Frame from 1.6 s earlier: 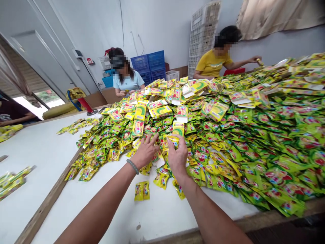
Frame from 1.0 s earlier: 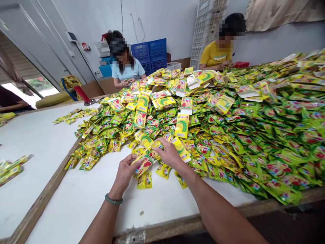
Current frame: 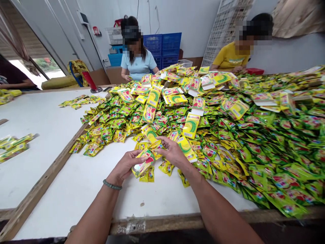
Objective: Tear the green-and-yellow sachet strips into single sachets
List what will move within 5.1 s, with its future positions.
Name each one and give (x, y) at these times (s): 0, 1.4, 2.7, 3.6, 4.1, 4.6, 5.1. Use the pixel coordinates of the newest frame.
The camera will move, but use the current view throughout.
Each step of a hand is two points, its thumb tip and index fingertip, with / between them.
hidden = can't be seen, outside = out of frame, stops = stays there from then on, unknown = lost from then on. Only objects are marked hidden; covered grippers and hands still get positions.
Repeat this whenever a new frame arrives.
small yellow carton: (143, 163) (147, 162) hidden (50, 156) stops
small yellow carton: (187, 149) (187, 149) (187, 149) (187, 149) (187, 149) (202, 151) (182, 148)
green-and-yellow sachet bunch: (147, 176) (147, 176) (147, 176) (157, 157) (175, 150) (219, 132) (199, 135)
right hand: (156, 150)/(156, 139) (156, 148)/(156, 150) (183, 156)/(178, 155) (174, 146)/(172, 143) (178, 148)/(176, 141) (217, 132)/(215, 135) (201, 134)/(198, 133)

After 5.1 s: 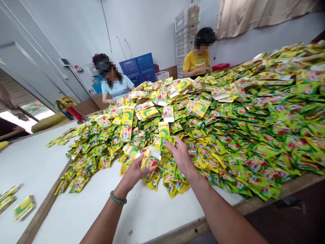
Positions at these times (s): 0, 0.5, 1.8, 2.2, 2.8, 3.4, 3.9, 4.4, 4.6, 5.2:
small yellow carton: (150, 160) (142, 179) (118, 185) outside hidden hidden hidden hidden hidden hidden
small yellow carton: (145, 154) (145, 154) (145, 154) (145, 154) (145, 154) (145, 154) (145, 154) (145, 154) (145, 154) (149, 147)
green-and-yellow sachet bunch: (167, 142) (153, 163) hidden hidden hidden hidden hidden hidden hidden hidden
green-and-yellow sachet bunch: hidden hidden hidden hidden (145, 182) (146, 186) (135, 171) (144, 169) (149, 166) (168, 145)
left hand: (154, 166)/(154, 158) (151, 181)/(151, 175) (124, 178)/(124, 174) (98, 181)/(97, 177) (139, 174)/(134, 176) (147, 185)/(141, 179) (137, 174)/(132, 168) (143, 171)/(140, 169) (146, 167)/(143, 166) (151, 158)/(157, 154)
right hand: (167, 141)/(166, 140) (153, 164)/(150, 161) (146, 163)/(145, 165) (157, 170)/(155, 170) (152, 171)/(149, 168) (154, 170)/(153, 169) (149, 160)/(149, 161) (145, 168)/(146, 165) (146, 167)/(146, 165) (164, 144)/(165, 142)

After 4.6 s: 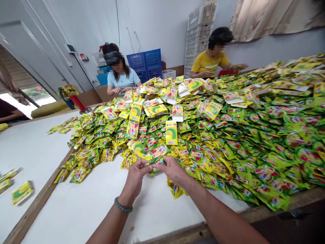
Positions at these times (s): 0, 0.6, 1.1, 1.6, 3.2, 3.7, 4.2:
small yellow carton: (159, 150) (158, 144) (152, 172) (151, 176) (140, 182) hidden hidden
small yellow carton: (172, 133) (172, 133) (172, 133) (172, 133) (172, 133) (168, 132) (138, 168)
green-and-yellow sachet bunch: (156, 163) (177, 145) (164, 155) (161, 156) hidden hidden hidden
left hand: (154, 165)/(150, 163) (157, 156)/(163, 152) (154, 175)/(144, 176) (150, 172)/(150, 169) (145, 175)/(146, 168) (103, 162)/(102, 161) (142, 162)/(142, 158)
right hand: (154, 164)/(153, 162) (174, 144)/(174, 141) (162, 155)/(161, 151) (159, 158)/(161, 159) (146, 169)/(145, 154) (169, 138)/(177, 126) (148, 161)/(151, 159)

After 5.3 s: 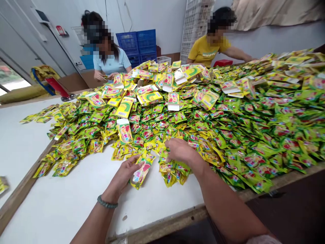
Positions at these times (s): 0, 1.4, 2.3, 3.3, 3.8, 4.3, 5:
small yellow carton: (142, 169) (135, 167) outside outside stops
small yellow carton: (124, 131) (124, 131) (124, 131) (121, 141) (121, 142) (120, 141) (135, 153)
green-and-yellow sachet bunch: hidden hidden hidden (150, 144) (139, 154) (138, 151) (150, 142)
left hand: (144, 163)/(142, 155) (139, 158)/(140, 153) (95, 159)/(92, 159) (125, 151)/(126, 152) (139, 154)/(135, 151) (136, 152)/(132, 152) (132, 153)/(130, 150)
right hand: (165, 160)/(166, 152) (141, 157)/(138, 154) (147, 139)/(145, 135) (152, 144)/(153, 143) (140, 151)/(143, 150) (139, 150)/(138, 152) (148, 141)/(149, 143)

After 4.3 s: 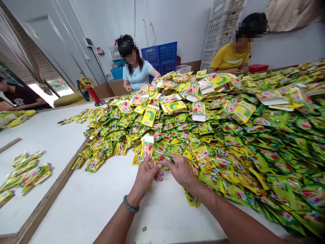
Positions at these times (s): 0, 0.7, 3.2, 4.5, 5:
small yellow carton: (147, 147) (158, 162) hidden hidden hidden
green-and-yellow sachet bunch: (162, 160) (174, 152) hidden hidden hidden
green-and-yellow sachet bunch: hidden hidden (163, 162) (165, 161) (169, 158)
left hand: (161, 161)/(155, 159) (157, 161)/(153, 157) (157, 162)/(151, 163) (160, 158)/(153, 152) unknown
right hand: (164, 158)/(162, 161) (172, 151)/(173, 153) (166, 157)/(166, 155) (165, 159)/(173, 164) (167, 156)/(174, 161)

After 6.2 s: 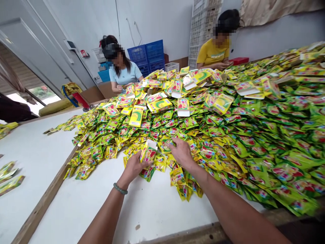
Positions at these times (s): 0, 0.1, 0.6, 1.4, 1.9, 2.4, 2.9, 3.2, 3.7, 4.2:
small yellow carton: (148, 153) (149, 155) (151, 169) (152, 170) (147, 172) (33, 171) hidden hidden hidden hidden
green-and-yellow sachet bunch: (168, 144) (172, 136) (163, 152) (157, 155) hidden hidden hidden hidden hidden hidden
green-and-yellow sachet bunch: hidden hidden hidden hidden hidden (158, 161) (157, 157) (158, 155) (152, 164) (153, 164)
left hand: (152, 161)/(148, 157) (153, 163)/(150, 157) (150, 167)/(153, 163) (154, 165)/(155, 159) (150, 164)/(152, 159) (57, 158)/(33, 160) (146, 152)/(143, 151) (149, 155)/(143, 152) (149, 163)/(147, 161) (153, 161)/(147, 162)
right hand: (167, 142)/(171, 146) (168, 138)/(170, 140) (162, 149)/(165, 152) (158, 155)/(157, 154) (149, 162)/(148, 149) (157, 154)/(154, 149) (159, 158)/(159, 157) (157, 153)/(160, 154) (151, 160)/(154, 160) (150, 160)/(151, 163)

